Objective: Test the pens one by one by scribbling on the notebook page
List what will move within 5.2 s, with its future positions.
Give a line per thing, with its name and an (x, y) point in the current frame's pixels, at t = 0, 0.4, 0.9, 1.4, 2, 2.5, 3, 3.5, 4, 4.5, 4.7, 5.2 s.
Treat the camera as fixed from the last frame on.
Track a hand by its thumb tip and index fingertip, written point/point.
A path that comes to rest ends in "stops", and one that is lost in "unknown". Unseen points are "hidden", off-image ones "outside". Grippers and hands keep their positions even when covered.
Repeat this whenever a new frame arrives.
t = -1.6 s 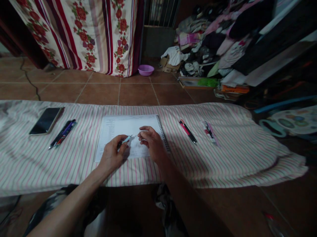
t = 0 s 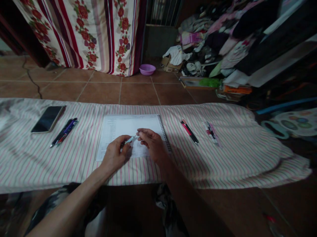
right hand: (139, 133)/(138, 131) (140, 133)/(138, 131) (138, 133)/(137, 131) (138, 134)/(137, 132) (138, 134)/(136, 132) (143, 131)/(141, 128) (141, 136)/(140, 134) (140, 136)/(138, 135) (139, 138)/(136, 137) (139, 138)/(138, 136) (139, 139)/(138, 138) (137, 141)/(136, 137)

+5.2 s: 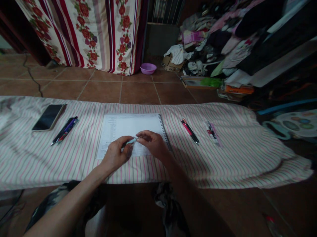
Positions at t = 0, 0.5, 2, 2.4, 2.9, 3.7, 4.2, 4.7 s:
right hand: (138, 140)/(137, 136) (139, 139)/(138, 137) (146, 132)/(145, 130) (148, 129)/(145, 128) (141, 135)/(141, 132) (139, 139)/(138, 135) stops

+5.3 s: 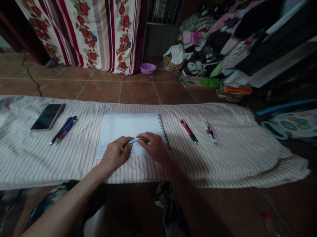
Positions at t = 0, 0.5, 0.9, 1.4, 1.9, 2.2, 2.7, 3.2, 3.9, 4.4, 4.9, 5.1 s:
light green and white pen: (131, 141) (132, 142) (132, 144) (131, 141) (132, 142) (132, 141) (133, 141) (128, 134) (121, 135) stops
left hand: (129, 144)/(134, 140) (129, 146)/(134, 142) (130, 147)/(136, 143) (129, 144)/(133, 140) (130, 144)/(135, 141) (131, 143)/(135, 137) (132, 141)/(135, 133) (136, 142)/(137, 142) (126, 136)/(127, 136) stops
right hand: (138, 141)/(136, 139) (137, 141)/(137, 145) (137, 138)/(137, 147) (140, 140)/(138, 135) (139, 142)/(137, 144) (140, 141)/(137, 140) (139, 142)/(137, 140) (141, 137)/(139, 136) (138, 138)/(134, 134) (138, 137)/(136, 138) (137, 138)/(137, 133) (137, 137)/(137, 136)

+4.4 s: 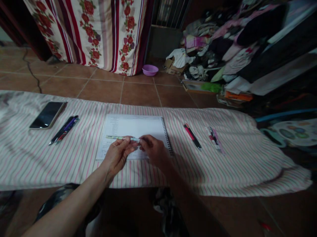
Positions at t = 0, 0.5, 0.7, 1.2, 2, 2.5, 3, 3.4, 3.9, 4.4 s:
left hand: (129, 140)/(131, 139) (129, 139)/(131, 139) (130, 139)/(131, 139) (133, 139)/(132, 141) (138, 140)/(137, 144) (136, 139)/(135, 141) (130, 137)/(130, 138) stops
right hand: (141, 140)/(139, 141) (141, 141)/(140, 136) (140, 141)/(140, 140) (140, 141)/(139, 142) (143, 135)/(142, 149) (146, 133)/(140, 149) (140, 140)/(137, 138) (139, 141)/(137, 144) (140, 137)/(138, 147) (141, 138)/(139, 146)

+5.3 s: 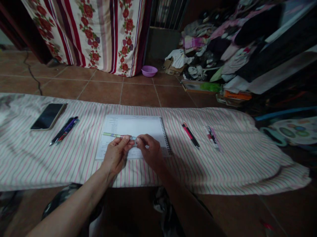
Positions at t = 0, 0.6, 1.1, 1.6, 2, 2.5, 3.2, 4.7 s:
light green and white pen: (121, 136) (121, 137) (121, 137) (121, 137) (121, 137) (123, 138) (122, 137) (136, 132)
left hand: (130, 137)/(129, 138) (129, 137)/(129, 138) (128, 138)/(128, 138) (129, 136)/(129, 138) (129, 138)/(129, 139) (128, 139)/(128, 137) (131, 135)/(131, 140) (137, 145)/(137, 143)

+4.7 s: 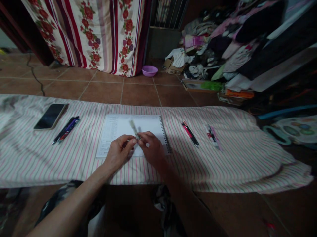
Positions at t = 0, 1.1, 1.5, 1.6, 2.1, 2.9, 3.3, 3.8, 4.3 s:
light green and white pen: (135, 130) (153, 131) (156, 129) (155, 131) (141, 144) (140, 148) stops
left hand: (136, 143)/(136, 142) (136, 152)/(140, 152) (136, 149)/(141, 150) (136, 146)/(140, 145) (146, 152)/(147, 140) (148, 159)/(148, 150) (149, 164)/(148, 146) (148, 163)/(148, 147) (146, 159)/(147, 147)
right hand: (138, 139)/(136, 135) (146, 136)/(144, 134) (146, 135)/(145, 132) (144, 135)/(144, 132) (139, 146)/(134, 134) (135, 145)/(133, 133) (135, 145)/(133, 133) (133, 144)/(131, 133) (134, 143)/(130, 135)

